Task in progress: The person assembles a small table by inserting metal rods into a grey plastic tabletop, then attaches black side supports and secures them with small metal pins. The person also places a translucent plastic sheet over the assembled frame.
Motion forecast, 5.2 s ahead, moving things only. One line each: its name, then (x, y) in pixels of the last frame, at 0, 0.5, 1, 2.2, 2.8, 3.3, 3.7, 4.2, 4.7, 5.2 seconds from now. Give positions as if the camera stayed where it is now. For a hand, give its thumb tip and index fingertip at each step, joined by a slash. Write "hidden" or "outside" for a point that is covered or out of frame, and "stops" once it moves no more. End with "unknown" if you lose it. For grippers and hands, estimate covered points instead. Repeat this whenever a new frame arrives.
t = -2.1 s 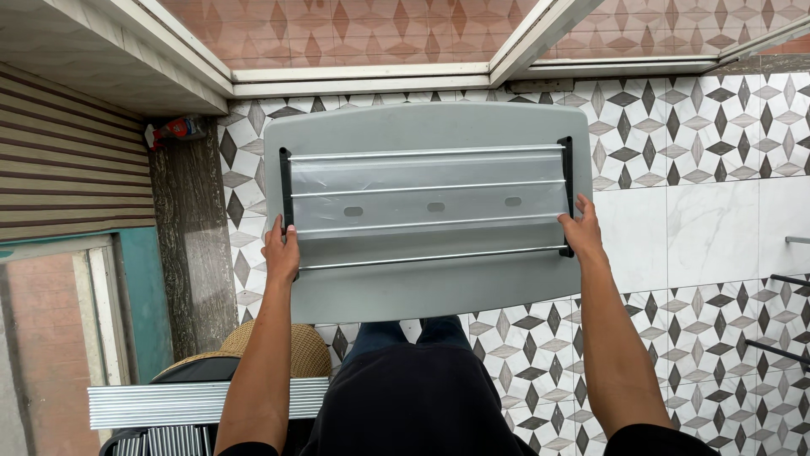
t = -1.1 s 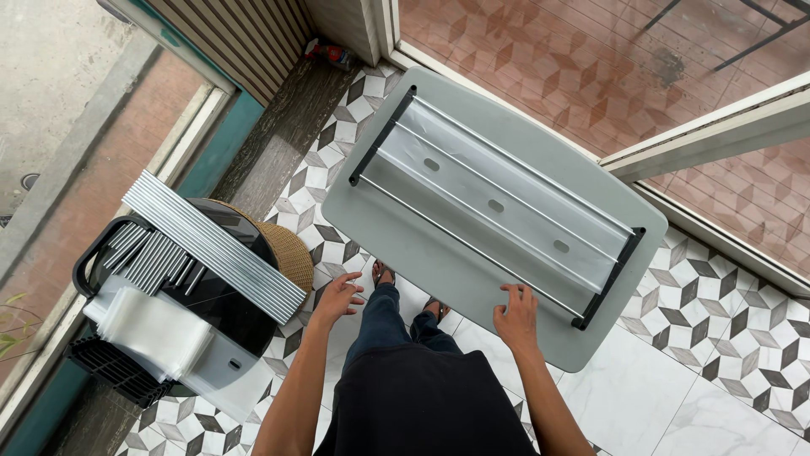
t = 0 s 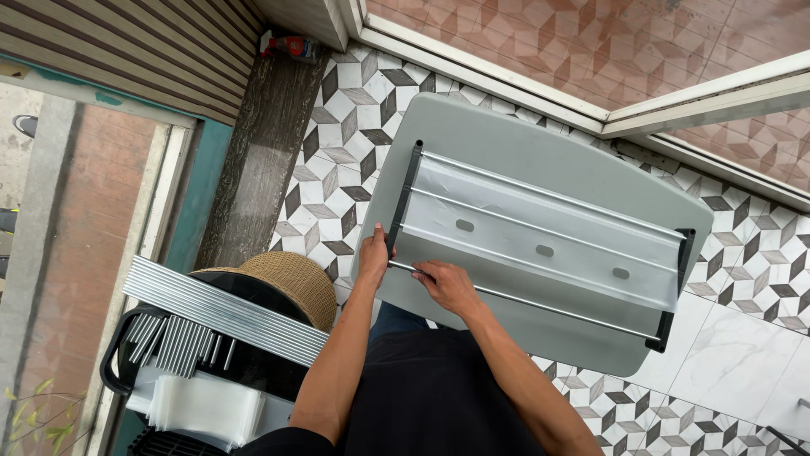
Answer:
metal rod rack with black ends and translucent sheet: (537, 252) (547, 248) (532, 243) (539, 256) (527, 257) (542, 260) (568, 282) stops
left hand: (378, 222)/(393, 251) (379, 215)/(394, 241) (381, 216)/(391, 245) (375, 246)/(387, 266) (384, 234)/(389, 254) (388, 240)/(393, 230) (387, 265)/(386, 250) (388, 293)/(369, 264) (410, 343)/(398, 316) outside
right hand: (413, 275)/(414, 267) (412, 269)/(409, 263) (437, 266)/(429, 258) (417, 129)/(424, 154) (436, 144)/(439, 119) (590, 313)/(595, 298) (626, 384)/(645, 369) (635, 380)/(655, 351) (657, 369)/(669, 346) (507, 367)/(489, 350)

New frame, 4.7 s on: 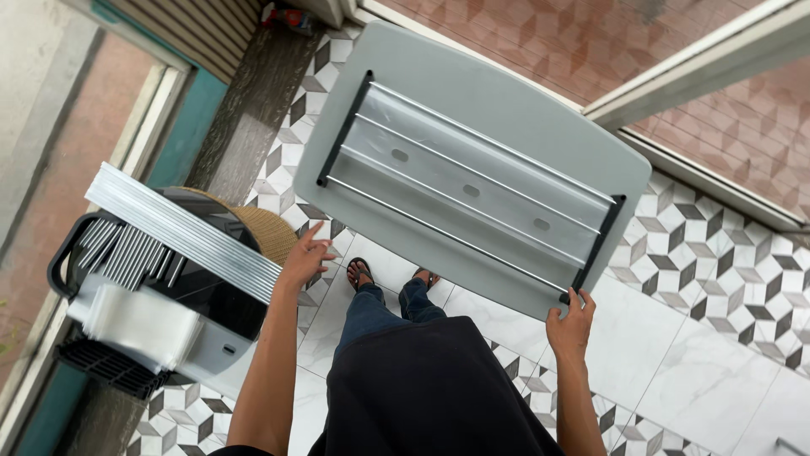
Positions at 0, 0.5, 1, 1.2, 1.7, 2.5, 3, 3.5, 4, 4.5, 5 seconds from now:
metal rod rack with black ends and translucent sheet: (467, 193) (467, 193) (467, 193) (467, 193) (467, 193) (467, 193) (467, 193) (467, 193) (467, 193) (451, 207) (436, 186)
short metal tube: (176, 270) (176, 270) (176, 270) (176, 270) (176, 270) (156, 292) (168, 337) (207, 403) (242, 373) (300, 303) (304, 244)
left hand: (325, 246)/(321, 225) (303, 353)/(320, 365) (239, 419)/(253, 410) (264, 435)/(275, 425) (301, 434)/(309, 423) (308, 416)/(315, 406) (187, 408)/(181, 399) (210, 415)/(193, 392) (253, 377)/(246, 350) (308, 315)/(297, 293) (311, 256)/(303, 232)
right hand: (556, 307)/(570, 286) (409, 277)/(395, 259) (350, 343)/(342, 337) (357, 337)/(351, 334) (299, 314)/(299, 314) (168, 288)/(162, 282) (178, 335)/(179, 330) (229, 396)/(231, 389) (387, 267)/(391, 243) (437, 249)/(435, 237) (458, 178)/(457, 165)

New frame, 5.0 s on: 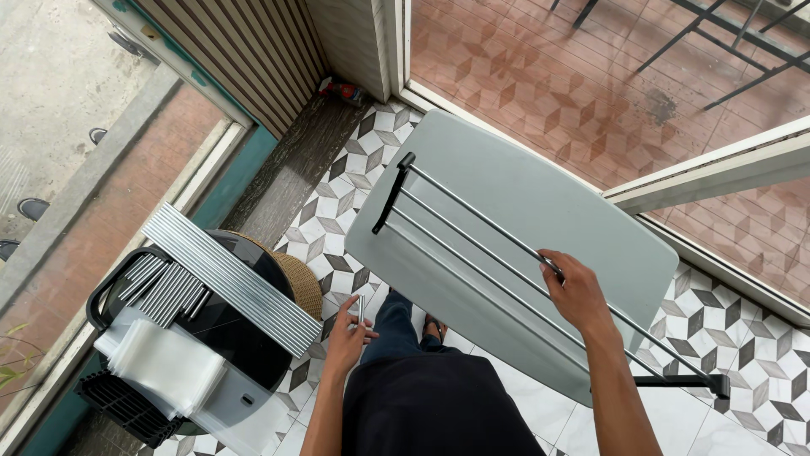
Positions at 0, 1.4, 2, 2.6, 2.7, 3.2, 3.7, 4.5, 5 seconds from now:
metal rod rack with black ends and translucent sheet: (519, 272) (510, 250) stops
short metal tube: (361, 310) (373, 207) hidden hidden hidden hidden hidden (394, 226) (394, 226)
left hand: (363, 322)/(357, 296) (375, 232)/(380, 217) (386, 225)/(383, 221) (388, 225)/(388, 224) (393, 216)/(387, 219) (385, 184)/(385, 203) (384, 182)/(393, 197) (328, 410)/(338, 402) outside/(305, 451)
right hand: (542, 267)/(540, 253) (437, 270)/(429, 261) (438, 266)/(431, 258) (441, 272)/(434, 264) (443, 273)/(436, 266) (445, 302)/(439, 296) (453, 296)/(446, 290) (392, 357)/(387, 357) (282, 375)/(283, 378)

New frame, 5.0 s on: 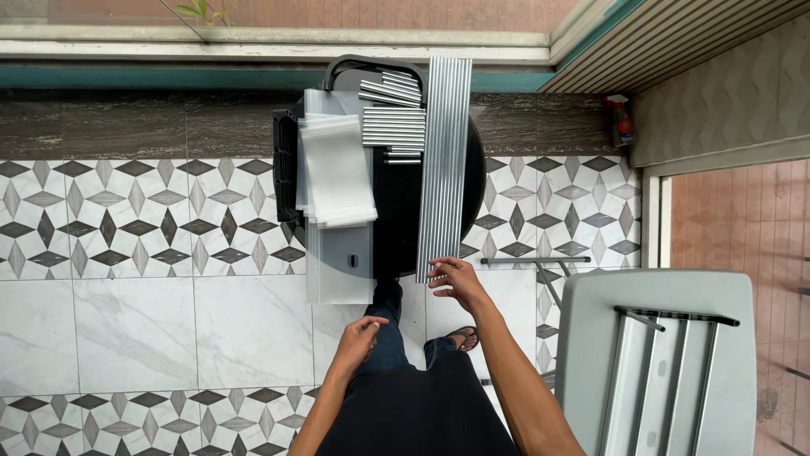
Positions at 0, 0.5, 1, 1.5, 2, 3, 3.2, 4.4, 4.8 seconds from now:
short metal tube: (402, 161) (402, 161) (398, 165) (458, 239) (529, 447) outside outside hidden hidden
left hand: (377, 323)/(387, 323) (332, 312)/(343, 310) (321, 299)/(333, 299) (366, 263)/(376, 269) (488, 371)/(489, 380) (561, 403)/(576, 408) (568, 397)/(578, 399) (570, 408)/(574, 407) (576, 415)/(580, 415)
right hand: (439, 264)/(431, 264) (405, 147)/(400, 156) (397, 146)/(393, 152) (470, 233)/(458, 230) outside outside outside outside outside

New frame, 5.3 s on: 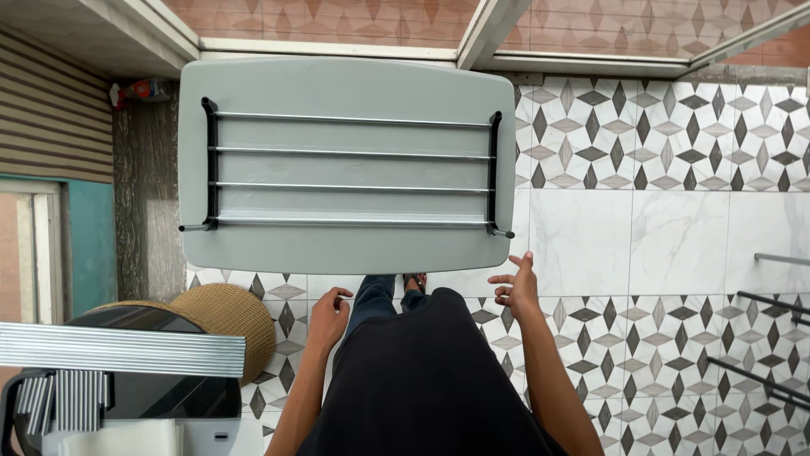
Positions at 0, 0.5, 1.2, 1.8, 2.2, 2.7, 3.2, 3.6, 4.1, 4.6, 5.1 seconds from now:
short metal tube: (163, 392) (163, 392) (163, 392) (163, 392) (163, 392) (194, 404) (198, 423) (235, 397) (319, 323) (430, 274) (449, 228)
left hand: (344, 304)/(348, 297) (348, 366)/(355, 357) outside outside outside outside outside outside outside/(253, 452) (317, 372)/(327, 365) (333, 288)/(342, 283)
right hand: (529, 256)/(509, 261) (426, 284)/(420, 296) outside/(241, 455) outside outside outside outside (196, 448)/outside (295, 361)/(287, 365) (414, 301)/(411, 283) (447, 239)/(444, 233)

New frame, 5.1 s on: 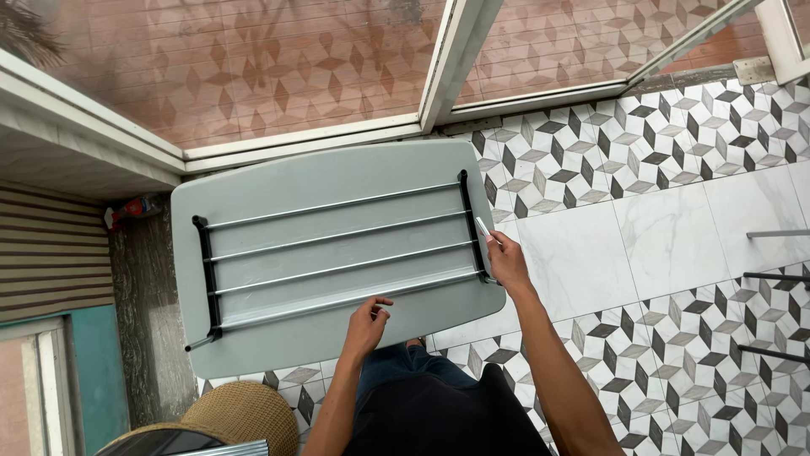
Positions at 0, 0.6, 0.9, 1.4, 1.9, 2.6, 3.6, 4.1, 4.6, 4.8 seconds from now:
short metal tube: (483, 229) (462, 200) (465, 194) hidden hidden (230, 222) (230, 222) (230, 222) hidden hidden
left hand: (383, 310)/(389, 303) (400, 239)/(391, 206) (402, 234)/(394, 206) (404, 235)/(396, 206) (406, 228)/(399, 199) (377, 378)/(379, 362) outside outside outside outside
right hand: (488, 238)/(481, 234) (461, 197)/(463, 202) (466, 193)/(473, 199) (465, 189)/(473, 192) (459, 169)/(468, 179) (429, 314)/(422, 307) outside outside outside outside

